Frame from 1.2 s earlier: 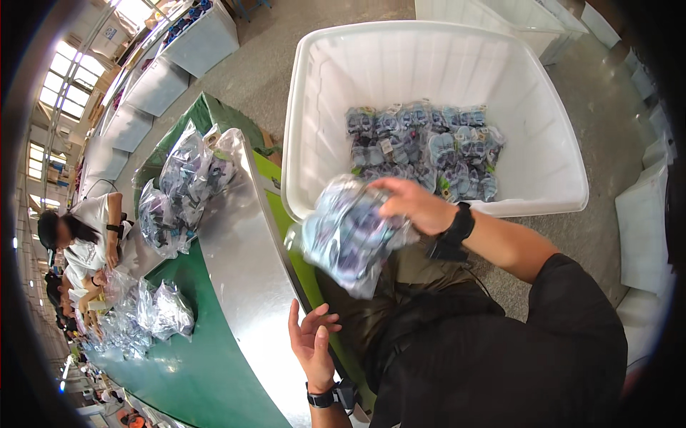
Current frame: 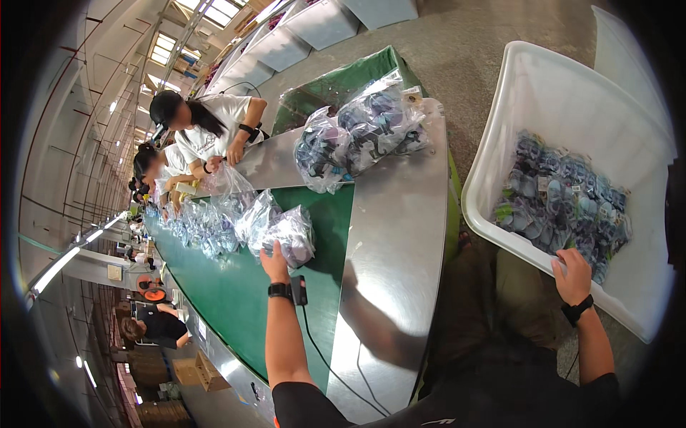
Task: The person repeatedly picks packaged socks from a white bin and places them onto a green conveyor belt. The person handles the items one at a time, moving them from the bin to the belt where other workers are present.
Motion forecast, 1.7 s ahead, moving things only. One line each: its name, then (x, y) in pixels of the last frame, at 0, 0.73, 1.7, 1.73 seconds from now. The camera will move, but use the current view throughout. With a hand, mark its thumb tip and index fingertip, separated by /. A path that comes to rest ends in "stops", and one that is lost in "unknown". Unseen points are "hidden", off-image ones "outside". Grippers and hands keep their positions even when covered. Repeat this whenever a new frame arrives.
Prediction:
clear bag of blue-grey socks: (289, 238) (347, 285) (490, 318) (496, 316)
left hand: (278, 241)/(265, 247) (319, 302)/(311, 288) (421, 327)/(412, 289) (429, 327)/(414, 289)
right hand: (557, 262)/(561, 256) (556, 259)/(560, 254) (474, 321)/(479, 274) (475, 320)/(481, 272)

